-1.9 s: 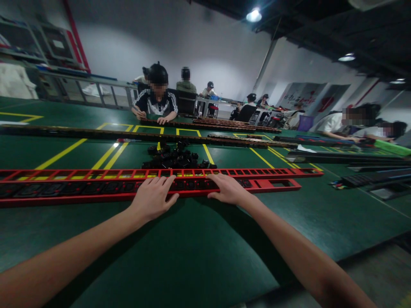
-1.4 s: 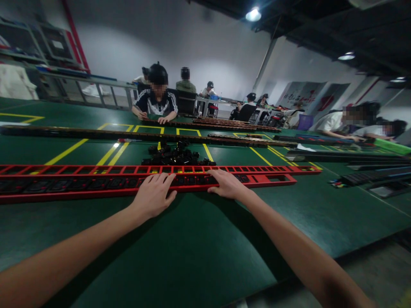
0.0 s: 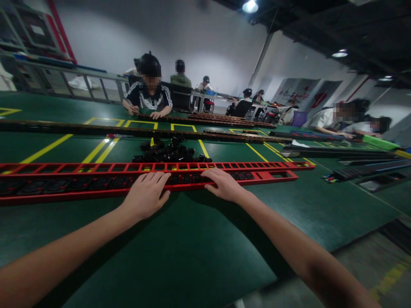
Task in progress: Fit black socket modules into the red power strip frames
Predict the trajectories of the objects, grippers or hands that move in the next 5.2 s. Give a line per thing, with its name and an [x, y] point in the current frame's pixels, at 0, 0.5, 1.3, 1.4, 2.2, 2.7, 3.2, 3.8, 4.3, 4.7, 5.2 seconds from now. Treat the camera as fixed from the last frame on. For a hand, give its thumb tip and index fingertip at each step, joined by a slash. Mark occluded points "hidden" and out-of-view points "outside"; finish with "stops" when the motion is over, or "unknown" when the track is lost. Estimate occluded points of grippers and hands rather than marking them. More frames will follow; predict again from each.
right hand: [205, 186]/[199, 179] [205, 186]/[199, 179] [205, 186]/[199, 179] [205, 186]/[199, 179] [206, 186]/[200, 179] [206, 186]/[199, 179] [205, 187]/[200, 177] [206, 186]/[201, 177] [204, 187]/[196, 174] [200, 191]/[191, 179] [199, 192]/[189, 179]

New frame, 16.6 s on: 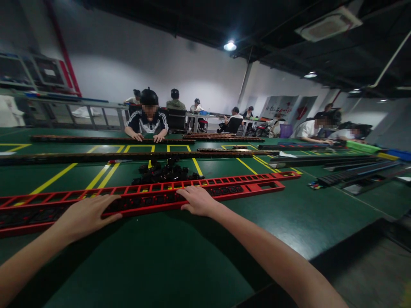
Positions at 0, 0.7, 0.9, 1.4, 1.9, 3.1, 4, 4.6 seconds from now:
right hand: [180, 209]/[176, 192] [190, 205]/[183, 193] [190, 205]/[183, 191] [189, 206]/[184, 194] [189, 205]/[185, 194] [189, 206]/[184, 191] [192, 206]/[186, 188] [192, 205]/[192, 193]

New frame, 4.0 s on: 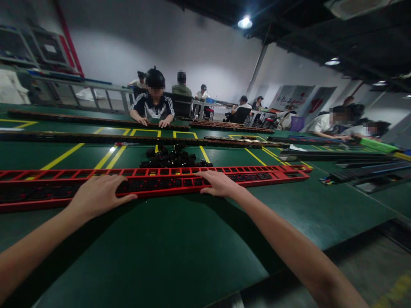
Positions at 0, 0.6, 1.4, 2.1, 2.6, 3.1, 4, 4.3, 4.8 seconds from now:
left hand: [136, 192]/[126, 181] [134, 192]/[123, 181] [133, 193]/[124, 180] [133, 193]/[123, 180] [133, 193]/[124, 181] [119, 193]/[114, 183] [119, 186]/[118, 180] [122, 187]/[121, 184] [122, 186]/[120, 184]
right hand: [200, 192]/[194, 174] [200, 190]/[200, 179] [199, 190]/[201, 181] [199, 191]/[202, 181] [199, 191]/[202, 181] [197, 190]/[195, 176] [205, 192]/[203, 174] [202, 191]/[202, 177] [201, 191]/[203, 179]

